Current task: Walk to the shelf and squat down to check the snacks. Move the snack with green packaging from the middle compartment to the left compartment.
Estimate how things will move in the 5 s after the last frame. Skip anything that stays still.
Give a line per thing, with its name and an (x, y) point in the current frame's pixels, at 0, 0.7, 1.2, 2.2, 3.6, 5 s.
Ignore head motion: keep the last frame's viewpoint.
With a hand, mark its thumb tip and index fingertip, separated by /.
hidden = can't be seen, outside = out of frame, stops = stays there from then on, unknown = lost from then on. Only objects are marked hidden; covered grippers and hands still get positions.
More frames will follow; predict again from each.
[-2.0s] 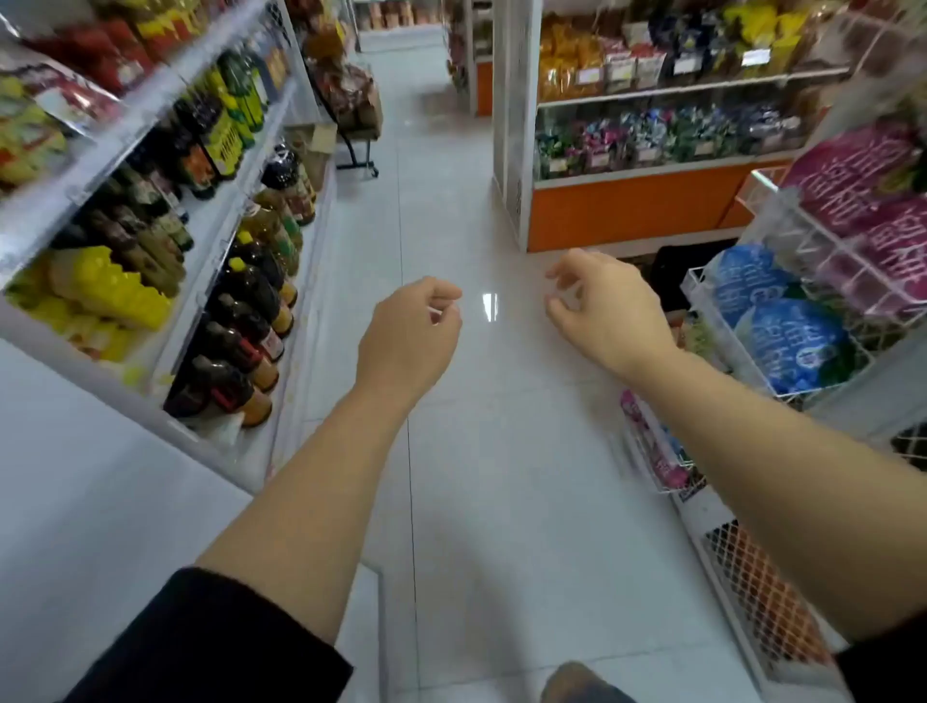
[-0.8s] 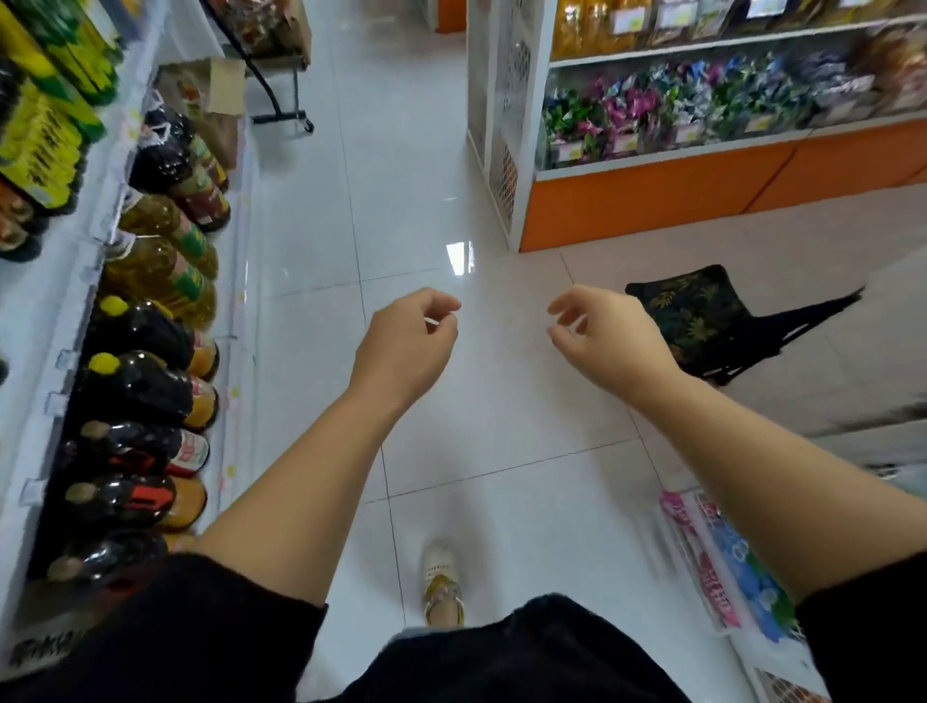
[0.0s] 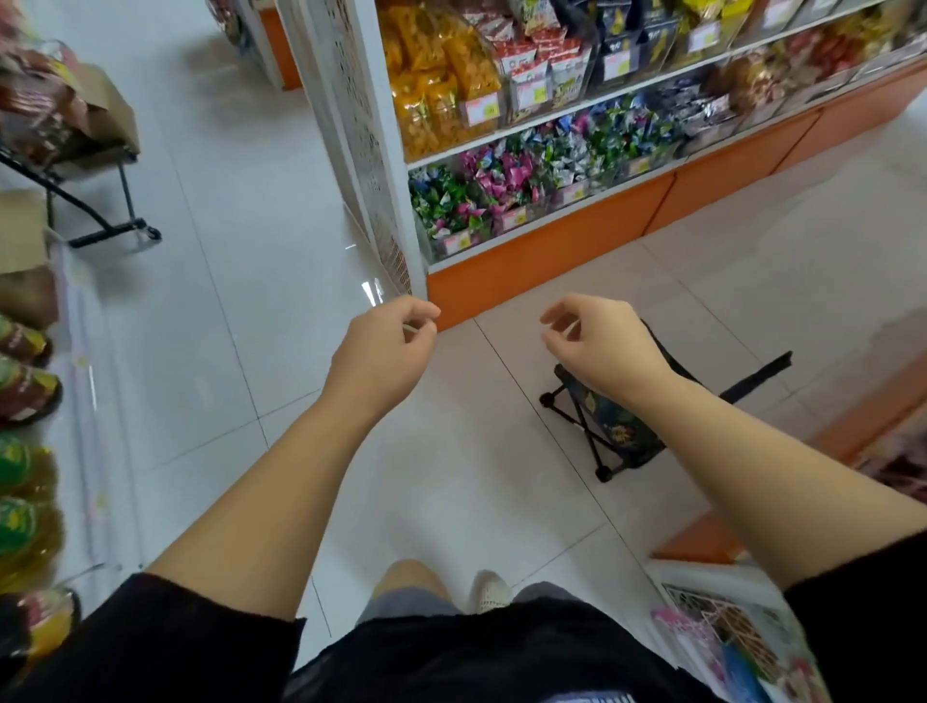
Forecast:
left hand: (427, 316)/(441, 308) (533, 138)/(543, 139) (629, 70)/(637, 74) (663, 41)/(664, 47) (551, 165)/(542, 157) (542, 158)/(541, 153)
right hand: (544, 324)/(539, 315) (606, 172)/(606, 173) (685, 84)/(681, 87) (684, 21)/(681, 27) (560, 178)/(550, 169) (567, 144)/(563, 134)

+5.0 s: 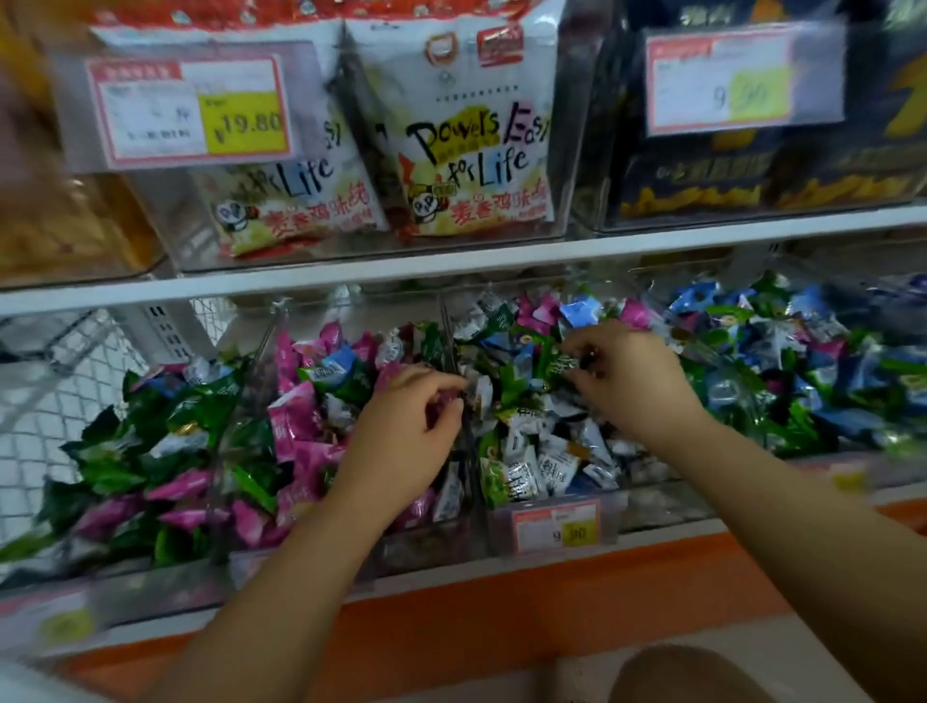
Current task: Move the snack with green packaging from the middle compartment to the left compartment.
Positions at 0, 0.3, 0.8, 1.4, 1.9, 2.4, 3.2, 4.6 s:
green snack packet: (513, 377) (501, 408) (412, 429) (494, 392) (496, 387) (193, 447) hidden hidden
green snack packet: hidden hidden hidden (666, 369) (665, 366) (308, 415) hidden hidden
left hand: (461, 395)/(470, 378) (486, 425)/(485, 363) (427, 429)/(432, 395) (519, 391)/(520, 360) (528, 393)/(525, 344) (212, 443)/(160, 374) (261, 408)/(269, 370) (711, 464)/(720, 415)
right hand: (569, 367)/(561, 339) (527, 434)/(519, 410) (482, 442)/(470, 408) (682, 391)/(649, 336) (684, 370)/(655, 345) (321, 427)/(295, 388) (319, 438)/(285, 413) (755, 454)/(738, 415)

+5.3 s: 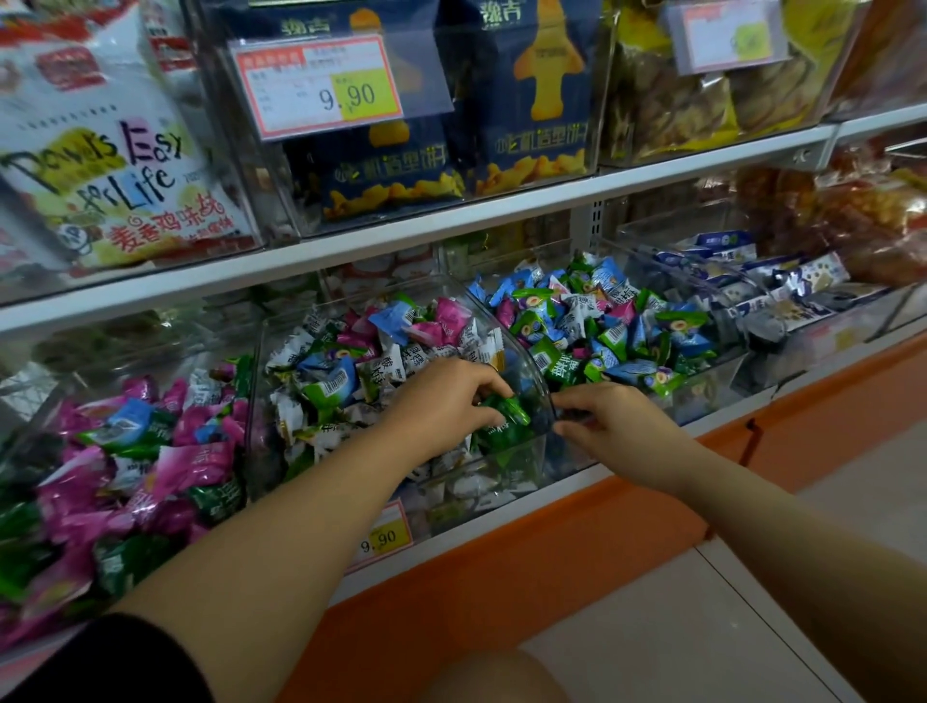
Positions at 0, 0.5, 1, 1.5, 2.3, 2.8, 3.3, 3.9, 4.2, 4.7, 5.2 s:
green snack packet: (505, 420) (310, 387) outside hidden hidden hidden hidden hidden hidden hidden hidden
green snack packet: hidden hidden hidden hidden hidden hidden hidden hidden hidden (450, 368) (200, 427)
left hand: (507, 417)/(511, 389) (294, 381)/(280, 356) outside outside (464, 387)/(483, 382) (495, 428)/(516, 427) (505, 391)/(523, 387) (531, 508)/(523, 432) (528, 488)/(525, 445) (472, 387)/(476, 371) (215, 429)/(229, 400)
right hand: (551, 420)/(539, 390) (400, 423)/(379, 397) (21, 571)/(1, 534) (95, 514)/(72, 486) (560, 388)/(528, 378) (558, 402)/(529, 392) (553, 410)/(529, 397) (546, 426)/(526, 404) (546, 427)/(525, 407) (524, 404)/(507, 388) (306, 484)/(292, 457)

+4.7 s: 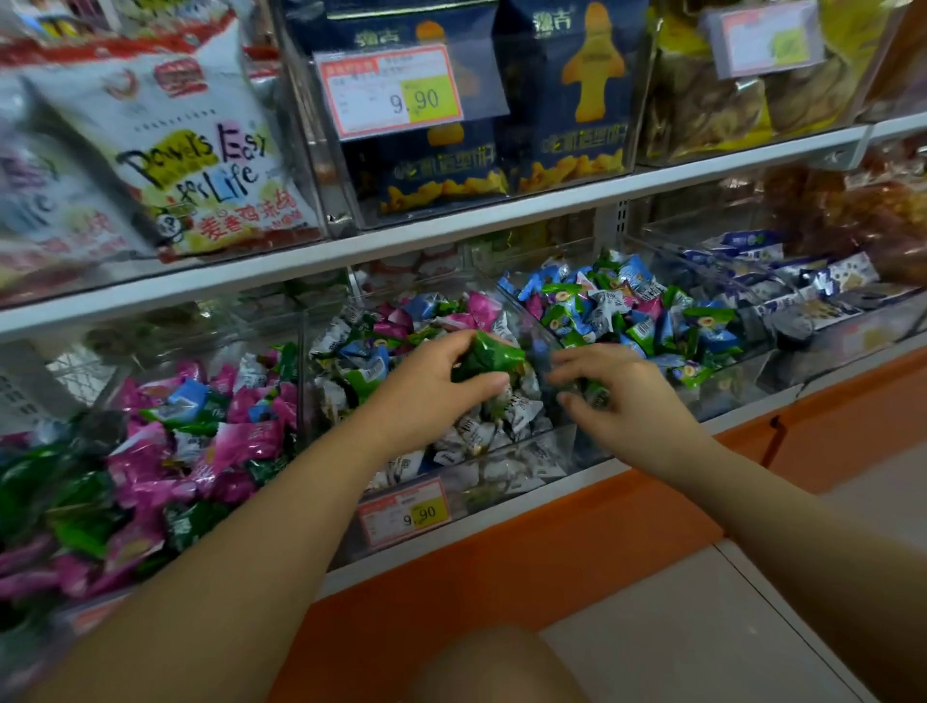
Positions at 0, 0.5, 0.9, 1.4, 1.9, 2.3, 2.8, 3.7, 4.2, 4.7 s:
green snack packet: (491, 355) (264, 403) (254, 402) (254, 398) (257, 398) (263, 395) (242, 408) hidden hidden hidden
dark green snack packet: hidden hidden hidden (403, 429) (403, 429) (403, 429) (351, 403) hidden hidden hidden
left hand: (512, 373)/(515, 359) (284, 402)/(285, 381) (279, 402)/(276, 389) (282, 399)/(276, 386) (282, 398)/(276, 386) (285, 399)/(284, 380) (253, 412)/(257, 378) outside (207, 394)/(225, 363) (317, 406)/(331, 383)
right hand: (558, 392)/(542, 376) (355, 460)/(340, 435) (382, 420)/(377, 395) (394, 385)/(394, 362) (406, 411)/(370, 383) (392, 407)/(379, 383) (354, 411)/(341, 385) (204, 466)/(191, 452) (330, 430)/(314, 416) (371, 465)/(346, 435)

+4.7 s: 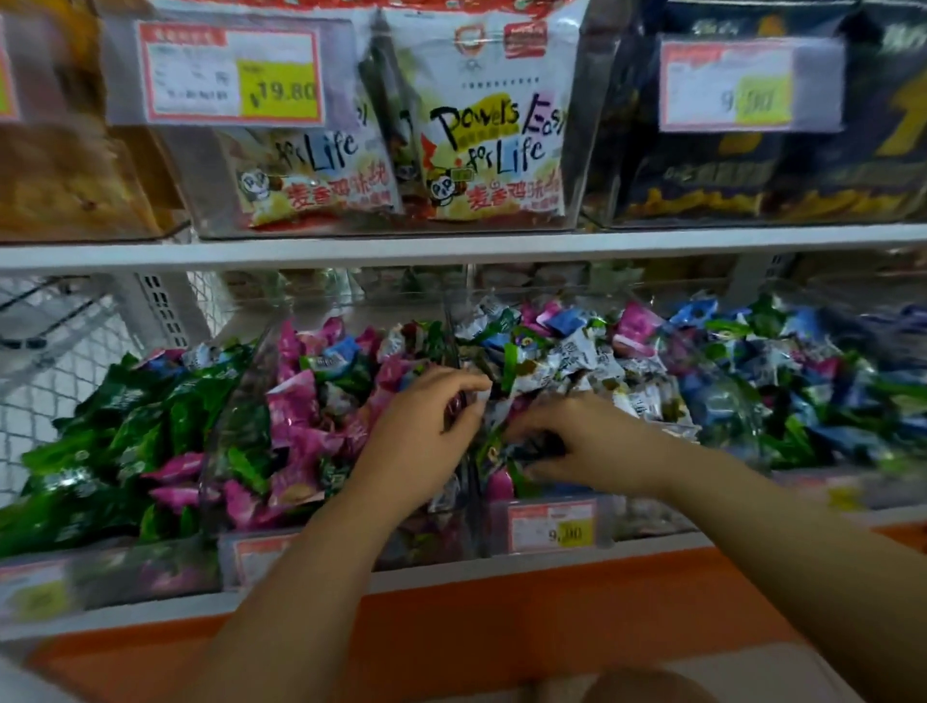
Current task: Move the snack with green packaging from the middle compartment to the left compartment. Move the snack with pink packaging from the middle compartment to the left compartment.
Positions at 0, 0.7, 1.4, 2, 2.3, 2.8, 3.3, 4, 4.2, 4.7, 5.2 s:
blue and green snack packet: hidden (476, 388) (428, 371) (414, 363) (408, 357) (527, 380) (797, 336) hidden hidden hidden hidden
blue and green snack packet: hidden hidden (503, 360) (503, 360) (492, 379) (567, 448) (757, 418) hidden hidden hidden hidden
blue snack packet: (566, 320) (566, 320) (566, 320) (566, 320) (566, 320) (566, 320) (566, 320) (566, 320) (566, 320) (560, 343) (514, 433)
left hand: (485, 396)/(496, 374) (480, 378)/(489, 361) (430, 360)/(438, 357) (418, 353)/(428, 346) (414, 348)/(422, 347) (510, 370)/(506, 346) (688, 348)/(711, 328) (581, 345)/(602, 334) (495, 354)/(511, 338) (468, 370)/(483, 352) (463, 378)/(480, 360)
right hand: (518, 468)/(491, 429) (497, 381)/(490, 336) (522, 334)/(525, 339) (519, 330)/(528, 340) (499, 355)/(508, 363) (576, 415)/(574, 413) (784, 387)/(780, 384) (686, 340)/(673, 330) (592, 344)/(584, 310) (555, 352)/(551, 322) (512, 454)/(482, 368)

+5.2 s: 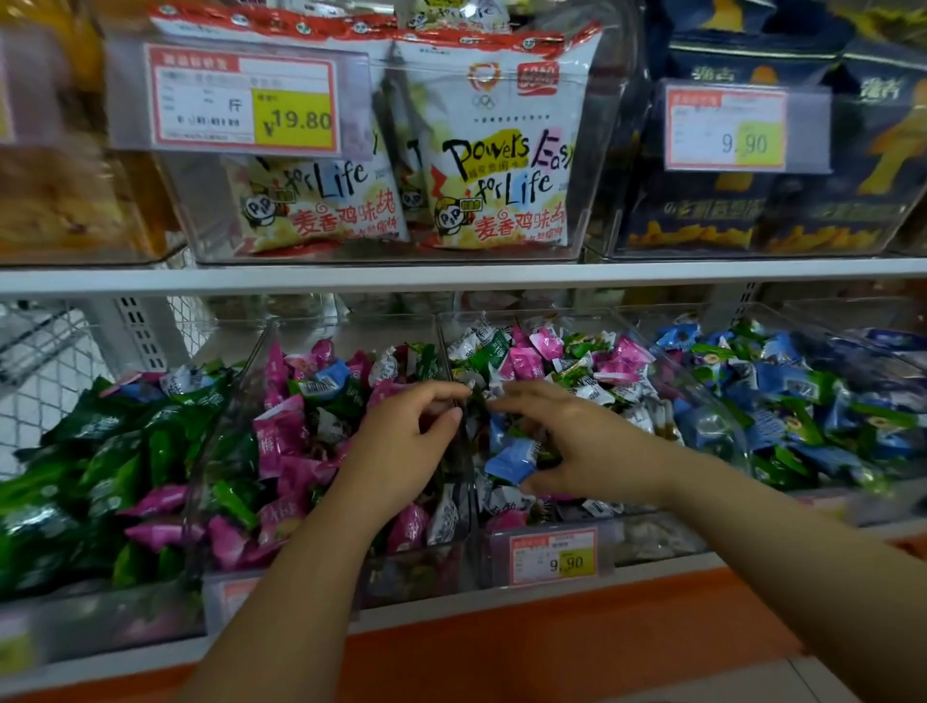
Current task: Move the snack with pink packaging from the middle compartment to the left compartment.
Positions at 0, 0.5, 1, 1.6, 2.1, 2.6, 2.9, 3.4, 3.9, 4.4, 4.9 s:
blue snack packet: (513, 459) (511, 445) (712, 365) hidden hidden hidden hidden hidden hidden hidden hidden
pink snack packet: (623, 361) (623, 361) (623, 361) (623, 361) (623, 361) (619, 397) (618, 406) (615, 404) (584, 385) hidden hidden
left hand: (461, 403)/(478, 385) (464, 405)/(482, 385) (528, 400)/(537, 381) (498, 388)/(519, 375) (471, 396)/(493, 372) (472, 398)/(489, 374) (472, 400)/(491, 378) (480, 400)/(497, 378) (396, 410)/(420, 391) (344, 413)/(365, 388) (397, 380)/(413, 361)
right hand: (511, 481)/(479, 393) (503, 471)/(481, 406) (687, 383)/(719, 332) (588, 384)/(590, 342) (580, 434)/(552, 404) (597, 400)/(588, 343) (602, 419)/(595, 368) (610, 407)/(591, 390) (565, 398)/(570, 379) (441, 379)/(431, 344) (512, 393)/(517, 328)

